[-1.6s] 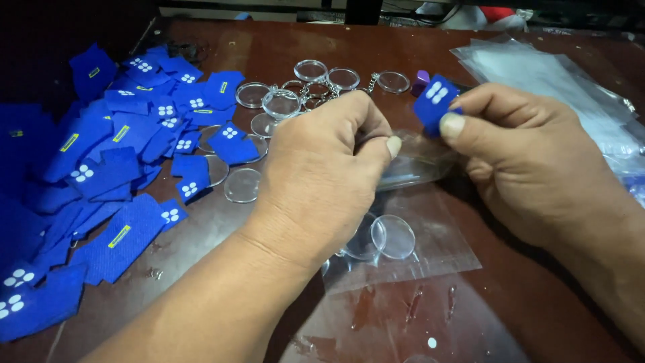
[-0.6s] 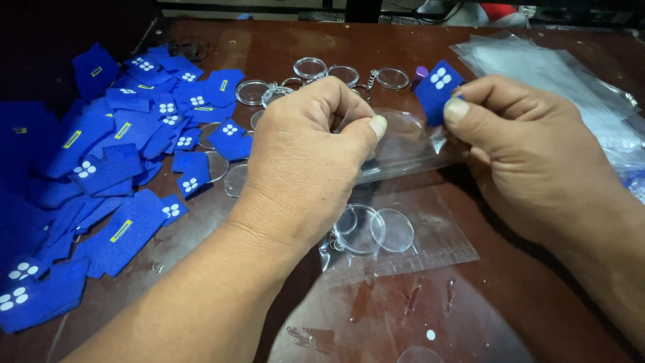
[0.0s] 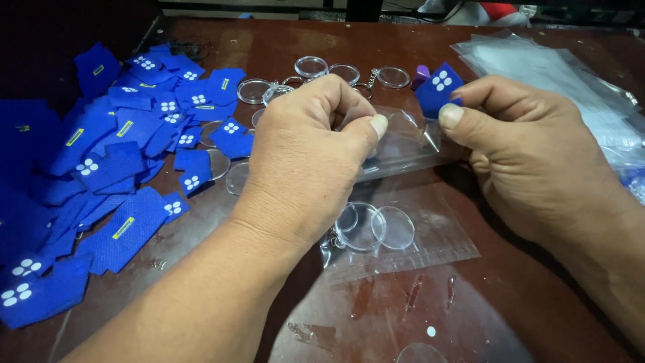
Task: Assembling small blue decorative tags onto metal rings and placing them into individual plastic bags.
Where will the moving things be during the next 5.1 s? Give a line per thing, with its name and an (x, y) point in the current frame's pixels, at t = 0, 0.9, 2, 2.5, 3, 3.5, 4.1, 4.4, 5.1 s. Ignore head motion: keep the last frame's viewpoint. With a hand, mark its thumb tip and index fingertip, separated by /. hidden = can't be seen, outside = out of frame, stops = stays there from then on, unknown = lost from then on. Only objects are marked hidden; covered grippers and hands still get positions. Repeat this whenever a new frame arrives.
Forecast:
small blue fabric tag with four white dots: (438, 89) (425, 63) (420, 67) (416, 36) (400, 62) (380, 151) (375, 153) (411, 124) (455, 36)
clear plastic bag with keyring parts: (396, 194) (391, 185) (392, 183) (392, 182) (392, 183) (392, 187) (381, 187) stops
left hand: (375, 126)/(367, 140) (364, 106)/(361, 119) (361, 99)/(354, 113) (360, 102)/(354, 122) (361, 95)/(359, 112) (360, 101)/(352, 120) (345, 87)/(338, 104) (345, 94)/(343, 104) (351, 100)/(352, 111)
right hand: (439, 111)/(441, 116) (431, 86)/(433, 92) (422, 97)/(413, 85) (417, 70)/(422, 70) (407, 94)/(404, 94) (413, 62)/(393, 72) (384, 161)/(375, 151) (423, 107)/(415, 117) (459, 29)/(469, 33)

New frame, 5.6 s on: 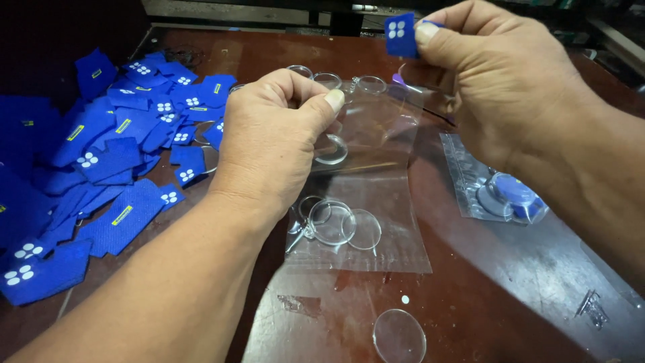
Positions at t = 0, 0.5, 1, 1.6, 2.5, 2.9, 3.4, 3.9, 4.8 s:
small blue fabric tag with four white dots: (405, 35) (380, 68) (377, 74) (374, 82) (381, 80) (383, 67) (376, 51) (378, 85) (379, 111)
clear plastic bag with keyring parts: (361, 176) (360, 176) (359, 176) (359, 177) (357, 159) stops
left hand: (339, 95)/(334, 112) (341, 99)/(333, 111) (336, 94)/(333, 109) (337, 92)/(338, 108) (348, 63)/(348, 75) (343, 81)/(346, 89) (345, 92)/(330, 108) (340, 90)/(328, 107) (340, 88)/(334, 102)
right hand: (411, 30)/(426, 30) (386, 66)/(399, 63) (387, 72)/(386, 69) (384, 87)/(373, 98) (390, 82)/(371, 72) (390, 69)/(388, 65) (387, 49)/(396, 51) (397, 82)/(393, 94) (372, 91)/(380, 115)

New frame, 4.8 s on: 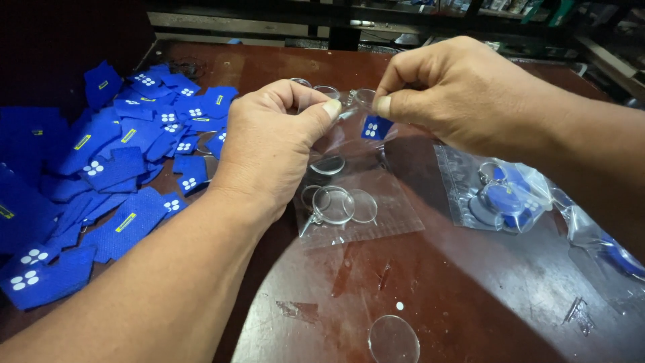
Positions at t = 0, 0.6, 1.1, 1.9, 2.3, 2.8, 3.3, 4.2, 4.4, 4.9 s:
small blue fabric tag with four white dots: (377, 125) (386, 103) (386, 118) (380, 101) (374, 120) (383, 67) (371, 87) (398, 79) (404, 63) (384, 63)
left hand: (340, 102)/(335, 115) (338, 106)/(335, 117) (338, 104)/(335, 117) (346, 114)/(333, 116) (341, 107)/(335, 114) (340, 109)/(333, 116) (338, 107)/(333, 117) (338, 114)/(339, 132) (331, 96)/(330, 115) (334, 101)/(334, 128)
right hand: (371, 106)/(379, 128) (391, 86)/(388, 110) (383, 98)/(372, 105) (383, 80)/(380, 94) (379, 114)/(371, 121) (397, 72)/(394, 67) (391, 95)/(388, 96) (404, 92)/(419, 93) (406, 79)/(417, 74) (386, 77)/(401, 76)

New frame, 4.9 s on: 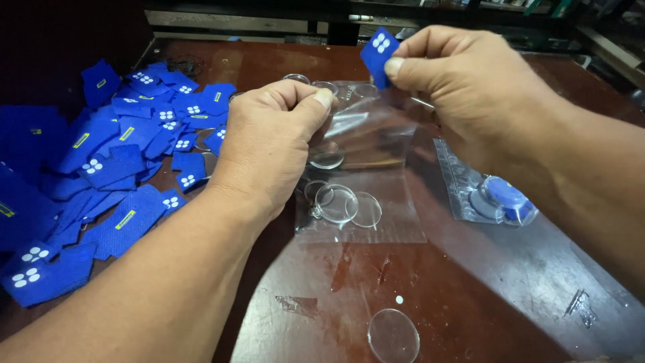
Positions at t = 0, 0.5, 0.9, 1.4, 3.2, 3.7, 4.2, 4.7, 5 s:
small blue fabric tag with four white dots: (380, 55) (378, 56) (377, 78) (377, 115) (340, 139) (323, 138) (328, 132) (343, 136) (342, 113)
clear plastic bag with keyring parts: (360, 163) (361, 167) (361, 169) (360, 166) (357, 157) (346, 156) (343, 154) (346, 152) (345, 96)
left hand: (330, 95)/(330, 122) (345, 114)/(336, 120) (340, 103)/(333, 115) (340, 102)/(337, 115) (336, 83)/(339, 95) (316, 94)/(317, 105) (315, 85)/(315, 94) (249, 71)/(244, 49) (242, 102)/(235, 75)
right hand: (382, 70)/(396, 68) (381, 71)/(393, 71) (382, 91)/(390, 92) (388, 89)/(380, 63) (450, 59)/(430, 57) unknown

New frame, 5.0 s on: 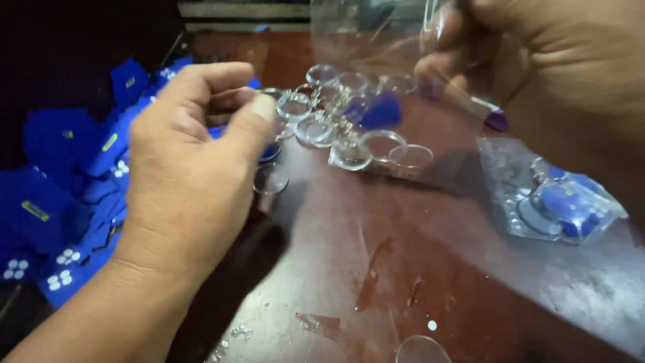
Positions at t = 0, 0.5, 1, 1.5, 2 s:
small blue fabric tag with four white dots: (374, 110) (383, 203) stops
clear plastic bag with keyring parts: (378, 91) (400, 149) (404, 151) stops
long blue fabric piece with yellow label: (151, 222) (151, 222) (165, 218) (154, 205) (162, 145)
left hand: (265, 104)/(258, 72) (321, 120)/(333, 124) (156, 194)/(141, 201) (157, 205)/(145, 211) (191, 160)/(166, 158)
right hand: (484, 19)/(456, 17) (426, 85)/(442, 91) (423, 99)/(436, 105) (425, 104)/(437, 110) (423, 105)/(434, 109)

